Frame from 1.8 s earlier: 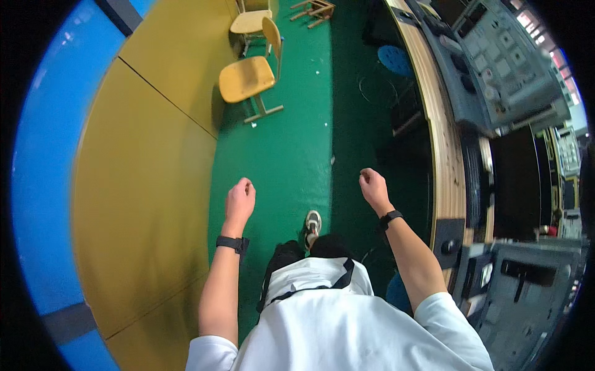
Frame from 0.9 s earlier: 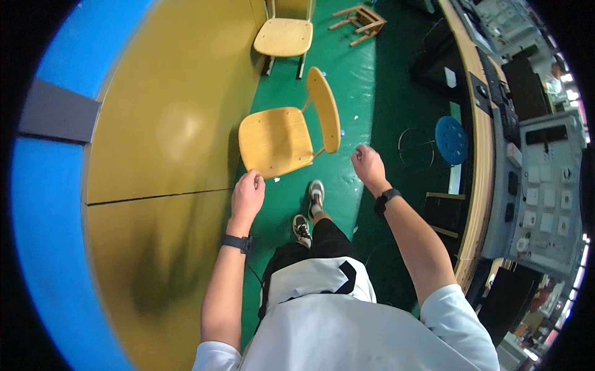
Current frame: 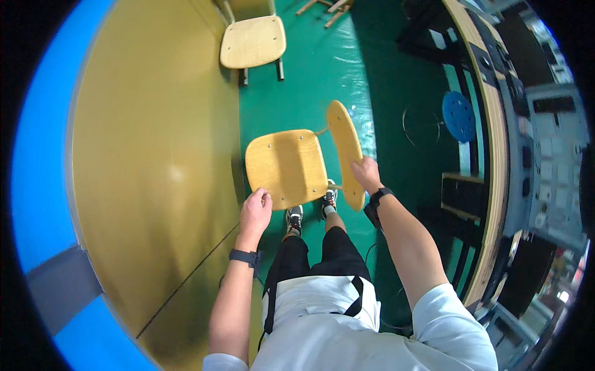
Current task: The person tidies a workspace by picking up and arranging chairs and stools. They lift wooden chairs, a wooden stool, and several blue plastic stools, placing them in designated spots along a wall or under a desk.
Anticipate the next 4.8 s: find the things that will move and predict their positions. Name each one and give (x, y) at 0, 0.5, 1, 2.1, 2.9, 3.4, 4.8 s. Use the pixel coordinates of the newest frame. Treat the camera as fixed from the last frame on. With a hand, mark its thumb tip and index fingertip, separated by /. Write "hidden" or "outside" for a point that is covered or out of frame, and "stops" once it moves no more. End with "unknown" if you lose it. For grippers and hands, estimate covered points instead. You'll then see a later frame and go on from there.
yellow wooden chair: (293, 168) (318, 177) (340, 198) (340, 206) (333, 196) (308, 192) (264, 186)
left hand: (268, 193)/(266, 193) (284, 205)/(282, 203) (317, 235)/(313, 232) (319, 268)/(314, 275) (277, 230)/(277, 238) (240, 192)/(236, 193) (212, 237)/(210, 239)
right hand: (350, 156)/(355, 159) (357, 241)/(359, 241) (351, 275)/(346, 276) (388, 265)/(388, 272) (350, 258)/(354, 272) (286, 257)/(277, 269) (198, 219)/(209, 220)

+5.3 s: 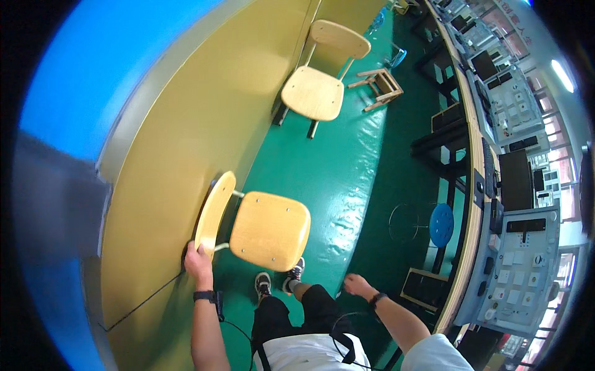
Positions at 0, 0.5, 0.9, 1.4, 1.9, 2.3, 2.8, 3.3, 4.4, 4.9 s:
pale wooden chair: (314, 91) (314, 91) (314, 91) (314, 91) (310, 87) (305, 95) (312, 93) (324, 83) (330, 98) (330, 100)
left hand: (202, 244)/(195, 242) (217, 227)/(202, 218) (331, 103)/(326, 103) (348, 67)/(346, 71) (337, 49)/(335, 52) (335, 63)/(332, 65) (319, 54)/(308, 37) (329, 43)/(326, 36) (311, 98)/(305, 99) (319, 106)/(313, 106)
right hand: (343, 281)/(344, 283) (398, 246)/(395, 250) (414, 168)/(412, 168) (394, 78)/(393, 76) (350, 58)/(353, 57) (346, 65)/(346, 63) (355, 76)/(356, 76) (364, 81)/(367, 82) (330, 63)/(327, 61) (336, 66)/(333, 66)

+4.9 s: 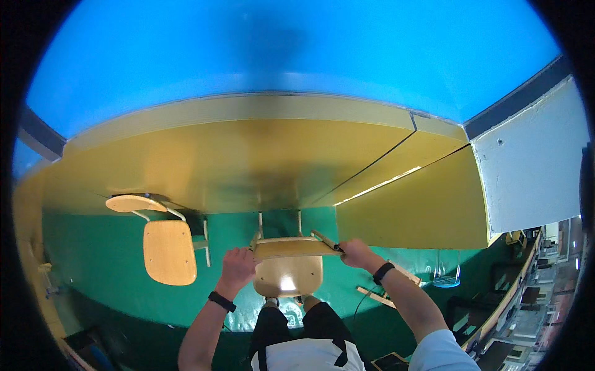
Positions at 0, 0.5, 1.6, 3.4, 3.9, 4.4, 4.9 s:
pale wooden chair: (288, 267) (288, 257) stops
brown wooden stool: (400, 283) (400, 283) (400, 283) (400, 283) (398, 290) (423, 291) (441, 277)
left hand: (257, 260)/(249, 255) (261, 227)/(253, 222) (295, 242)/(295, 234) (418, 272)/(418, 269) (417, 275)/(407, 272) (434, 267)/(425, 273) (441, 262)/(435, 263)
right hand: (342, 252)/(342, 249) (336, 220)/(334, 218) (376, 291)/(380, 284) (396, 312)/(391, 317) (401, 311)/(395, 303) (429, 313)/(421, 307) (453, 287)/(445, 289)

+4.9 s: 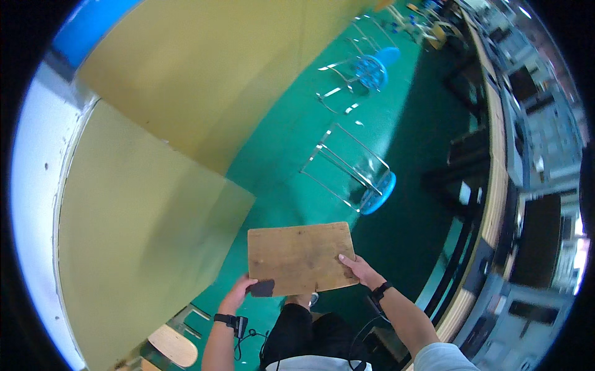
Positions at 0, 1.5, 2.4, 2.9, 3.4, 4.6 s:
brown wooden stool: (300, 260) (244, 252) (242, 255) (233, 243) stops
blue stool with metal legs: (358, 178) (358, 178) (358, 178) (358, 178) (350, 175) (317, 143)
left hand: (251, 272)/(257, 268) (226, 279)/(234, 278) (228, 275)/(226, 277) (327, 181)/(324, 184) (380, 194)/(372, 187) (311, 134)/(308, 130)
right hand: (338, 252)/(335, 255) (257, 229)/(257, 221) (306, 222)/(308, 217) (401, 212)/(401, 214) (390, 231)/(387, 233) (348, 150)/(345, 156)

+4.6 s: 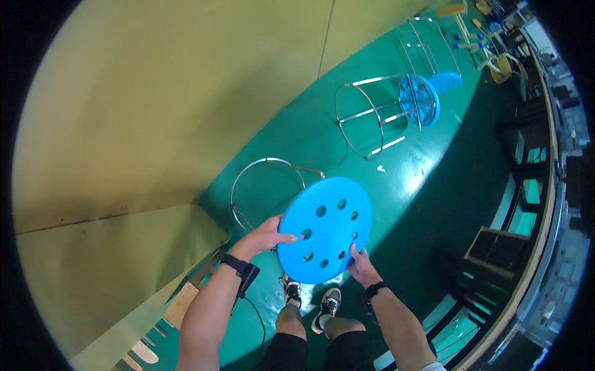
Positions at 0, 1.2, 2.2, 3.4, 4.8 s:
blue stool with metal legs: (314, 223) (382, 286) outside (390, 369) hidden
left hand: (300, 236)/(303, 215) (383, 257)/(377, 244) outside (401, 341)/(404, 332) (495, 75)/(485, 72)
right hand: (355, 239)/(350, 237) (387, 316)/(385, 315) outside outside (541, 179)/(544, 170)

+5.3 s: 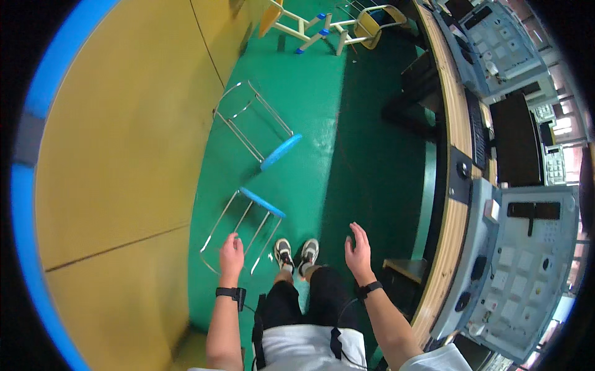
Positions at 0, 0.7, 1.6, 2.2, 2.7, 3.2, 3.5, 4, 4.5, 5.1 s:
blue stool with metal legs: (249, 221) (245, 219) (321, 234) (404, 231) (411, 228) (404, 238) (403, 235) (408, 230) (414, 225) (414, 225)
left hand: (238, 232)/(236, 227) (243, 208)/(238, 209) (300, 238)/(298, 228) (404, 214)/(403, 208) (416, 212)/(422, 208) (416, 221)/(420, 221) (416, 223)/(420, 223) (384, 201)/(386, 201) (356, 157)/(355, 160) (311, 178)/(310, 176)
right hand: (348, 231)/(351, 217) (332, 202)/(332, 194) (342, 251)/(339, 256) (388, 258)/(385, 251) (396, 255)/(405, 256) (389, 273)/(394, 272) (395, 269)/(400, 268) (375, 258)/(373, 257) (393, 230)/(389, 228) (373, 218)/(368, 215)

